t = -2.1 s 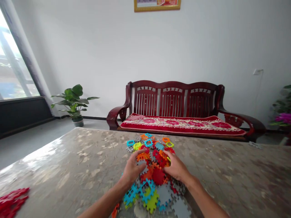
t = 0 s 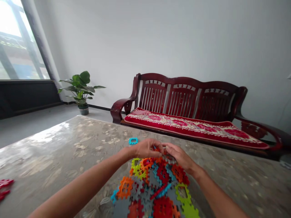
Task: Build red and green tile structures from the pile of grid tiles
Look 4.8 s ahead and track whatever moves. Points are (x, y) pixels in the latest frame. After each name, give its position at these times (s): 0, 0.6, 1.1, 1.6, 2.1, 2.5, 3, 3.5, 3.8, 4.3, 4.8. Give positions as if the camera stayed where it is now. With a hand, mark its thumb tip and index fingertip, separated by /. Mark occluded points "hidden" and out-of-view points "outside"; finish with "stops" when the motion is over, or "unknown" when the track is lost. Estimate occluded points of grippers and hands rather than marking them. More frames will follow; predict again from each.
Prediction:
pile of multicolored grid tiles: (155, 185) (154, 202) (153, 193) (157, 207) (156, 201) (156, 194) (160, 195) (159, 199) (153, 188) (152, 183) (154, 185)
left hand: (160, 156)/(164, 156) outside/(143, 207) outside/(164, 206) (142, 169)/(152, 149) outside/(120, 196) outside/(139, 192) (134, 187)/(139, 177) (146, 190)/(153, 174) outside outside (161, 209)/(159, 203)
right hand: (165, 146)/(159, 146) outside/(177, 202) outside/(166, 199) (164, 174)/(165, 155) outside/(188, 189) outside/(181, 201) (198, 204)/(190, 190) (183, 169)/(180, 152) outside/(189, 217) outside/(183, 200) (187, 202)/(183, 197)

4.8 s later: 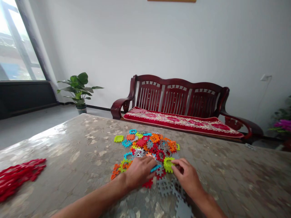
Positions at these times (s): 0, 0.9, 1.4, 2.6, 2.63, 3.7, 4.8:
pile of multicolored grid tiles: (150, 157) (149, 159) (148, 157) (148, 150) stops
left hand: (155, 170)/(154, 168) (132, 187)/(141, 166) (125, 175)/(135, 167) (148, 163)/(152, 152) (147, 159)/(150, 149) (123, 142)/(121, 139) (122, 143)/(123, 141)
right hand: (172, 165)/(170, 164) (187, 207)/(173, 179) (173, 204)/(164, 182) (182, 155)/(180, 151) (183, 155)/(181, 151) (186, 151)/(182, 150) (184, 151)/(181, 150)

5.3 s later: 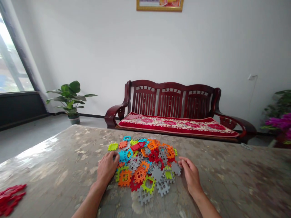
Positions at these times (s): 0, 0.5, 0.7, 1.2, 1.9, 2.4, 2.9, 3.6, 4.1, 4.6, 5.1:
lime green open frame tile: (175, 152) (175, 152) (175, 152) (175, 152) (180, 155) (184, 157) (183, 160) (186, 160) (189, 157) stops
left hand: (117, 155)/(118, 156) (120, 155)/(118, 150) (121, 156)/(121, 151) stops
right hand: (182, 159)/(179, 158) (182, 159)/(179, 158) (182, 159)/(179, 158) (181, 155)/(179, 152) (171, 152)/(168, 149) (183, 159)/(181, 152) (182, 162)/(179, 152) (186, 158)/(184, 154) (195, 156)/(192, 152) (197, 156)/(195, 151) (190, 156)/(186, 152)

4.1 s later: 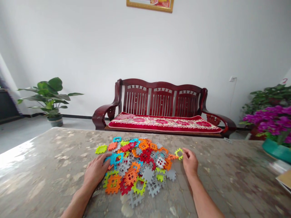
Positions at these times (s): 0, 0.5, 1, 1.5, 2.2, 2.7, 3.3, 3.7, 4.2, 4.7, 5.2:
pile of multicolored grid tiles: (135, 167) (135, 167) (135, 167) (135, 167) (136, 167) (136, 167) (138, 167) (139, 169) (139, 171) (144, 171) (151, 174)
left hand: (109, 159)/(111, 155) (109, 158)/(111, 155) (109, 159)/(111, 155) (105, 156)/(107, 153) (106, 158)/(108, 154) (110, 157)/(113, 153) (101, 144)/(101, 139) (117, 150)/(120, 145) (119, 137)/(120, 133) (140, 140)/(140, 137) (152, 145)/(153, 142)
right hand: (184, 153)/(182, 149) (186, 153)/(185, 148) (180, 153)/(177, 149) (172, 154)/(170, 150) (164, 159)/(162, 151) (169, 154)/(168, 146) (177, 149)/(174, 145) (172, 150)/(168, 148) (175, 148)/(171, 148) (174, 148)/(170, 148) (181, 146)/(176, 145)

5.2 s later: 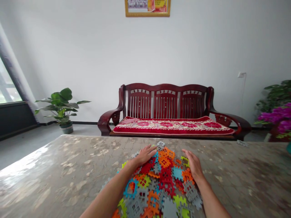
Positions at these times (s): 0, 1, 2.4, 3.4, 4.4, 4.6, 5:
pile of multicolored grid tiles: (156, 183) (158, 192) stops
left hand: (155, 150)/(156, 147) (137, 157)/(140, 153) (127, 167)/(129, 160) stops
right hand: (186, 151)/(181, 150) (184, 154)/(178, 154) (188, 161)/(181, 162) (185, 163)/(181, 163) stops

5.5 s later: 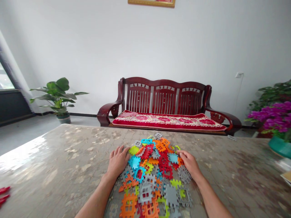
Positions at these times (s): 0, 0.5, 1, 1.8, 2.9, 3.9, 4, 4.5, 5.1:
red window grid tile: (164, 156) (164, 156) (164, 156) (164, 156) (164, 156) (164, 156) (164, 156) (163, 156) (159, 144)
right hand: (180, 153)/(176, 152) (180, 153)/(176, 152) (181, 152)/(178, 151) outside/(165, 175) (174, 193)/(169, 188) (166, 173)/(166, 148) (166, 172)/(165, 148) (164, 163)/(161, 145) (159, 148)/(160, 144)

